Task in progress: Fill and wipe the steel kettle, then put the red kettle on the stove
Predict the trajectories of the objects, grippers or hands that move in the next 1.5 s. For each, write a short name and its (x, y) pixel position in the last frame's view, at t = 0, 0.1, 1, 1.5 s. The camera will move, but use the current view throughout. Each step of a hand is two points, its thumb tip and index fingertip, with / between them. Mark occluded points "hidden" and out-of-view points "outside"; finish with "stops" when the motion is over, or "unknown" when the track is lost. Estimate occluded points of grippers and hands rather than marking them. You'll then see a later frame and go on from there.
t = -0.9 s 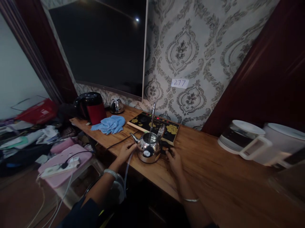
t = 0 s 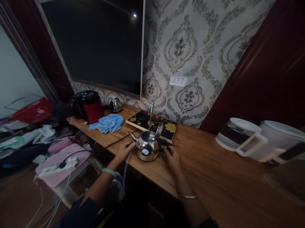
left hand: (136, 143)/(138, 146) (136, 143)/(138, 146) (136, 143)/(137, 147) (132, 145)/(135, 141)

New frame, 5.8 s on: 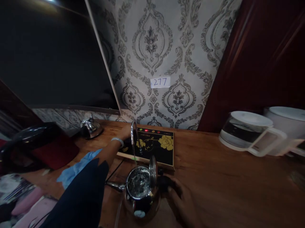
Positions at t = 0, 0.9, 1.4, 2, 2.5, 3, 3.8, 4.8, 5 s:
steel kettle with black handle: (141, 196) (141, 196) (141, 196) (141, 196) (141, 196) (139, 202) (138, 209) (146, 193) (145, 189)
blue cloth: (76, 170) (76, 170) (76, 170) (76, 170) (76, 170) (76, 170) (86, 177) (151, 203) (150, 206)
left hand: (133, 131)/(136, 131) (134, 130)/(136, 128) (117, 138)/(120, 132) (99, 167)/(99, 159) (98, 180)/(99, 167) (89, 196)/(92, 179) (93, 180)/(86, 168) (148, 220)/(148, 197) (145, 227)/(150, 207)
right hand: (167, 185)/(163, 178) (167, 185)/(163, 181) (169, 187)/(166, 180) (169, 188)/(167, 180) (170, 175)/(168, 158) (143, 175)/(136, 171) (164, 188)/(157, 176) (168, 182)/(162, 172) (168, 181)/(162, 172)

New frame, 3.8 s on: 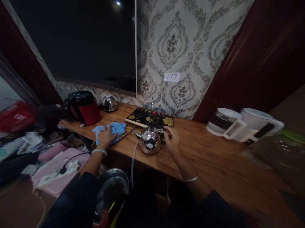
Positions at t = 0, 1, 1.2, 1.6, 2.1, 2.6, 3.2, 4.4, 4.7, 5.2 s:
blue cloth: (110, 132) (156, 141) (155, 145) (149, 157) (154, 139) (154, 156) (159, 154) (144, 160) (134, 154) (139, 163)
left hand: (116, 133)/(111, 126) (153, 149)/(156, 137) (151, 155)/(155, 144) (141, 158)/(143, 151) (149, 137)/(148, 127) (150, 163)/(156, 154) (157, 157)/(163, 153) (137, 155)/(138, 150) (133, 146)/(134, 137) (139, 155)/(142, 145)
right hand: (166, 133)/(162, 127) (167, 136)/(163, 133) (167, 137)/(163, 133) (167, 136)/(163, 132) (167, 137)/(163, 134) (167, 137)/(163, 134) (166, 138)/(163, 135) (168, 138)/(164, 136) (169, 137)/(164, 134) (171, 135)/(167, 132)

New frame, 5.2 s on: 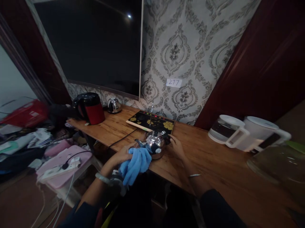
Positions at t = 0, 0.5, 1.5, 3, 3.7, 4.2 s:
steel kettle with black handle: (154, 145) (160, 152) (162, 150) (168, 156) (170, 155) (171, 154)
blue cloth: (136, 163) (149, 194) (149, 158) (162, 169) (168, 171) (173, 166)
left hand: (136, 155)/(140, 146) (149, 183)/(157, 163) (149, 157)/(148, 149) (156, 164)/(157, 156) (169, 179)/(178, 176) (184, 176)/(188, 173)
right hand: (170, 138)/(167, 135) (173, 144)/(169, 140) (159, 170)/(156, 164) (192, 163)/(189, 158) stops

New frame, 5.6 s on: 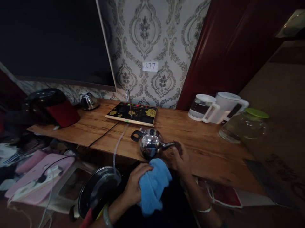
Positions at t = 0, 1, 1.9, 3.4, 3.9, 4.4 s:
blue cloth: (153, 184) (169, 139) (192, 138) (172, 148) (163, 148) (153, 147)
left hand: (152, 182)/(154, 169) (151, 134)/(149, 124) (150, 134)/(151, 128) (151, 135)/(151, 128) (151, 135)/(151, 128) (148, 134)/(149, 129)
right hand: (174, 147)/(174, 142) (167, 151)/(166, 133) (194, 132)/(197, 130) (170, 145)/(176, 137) unknown

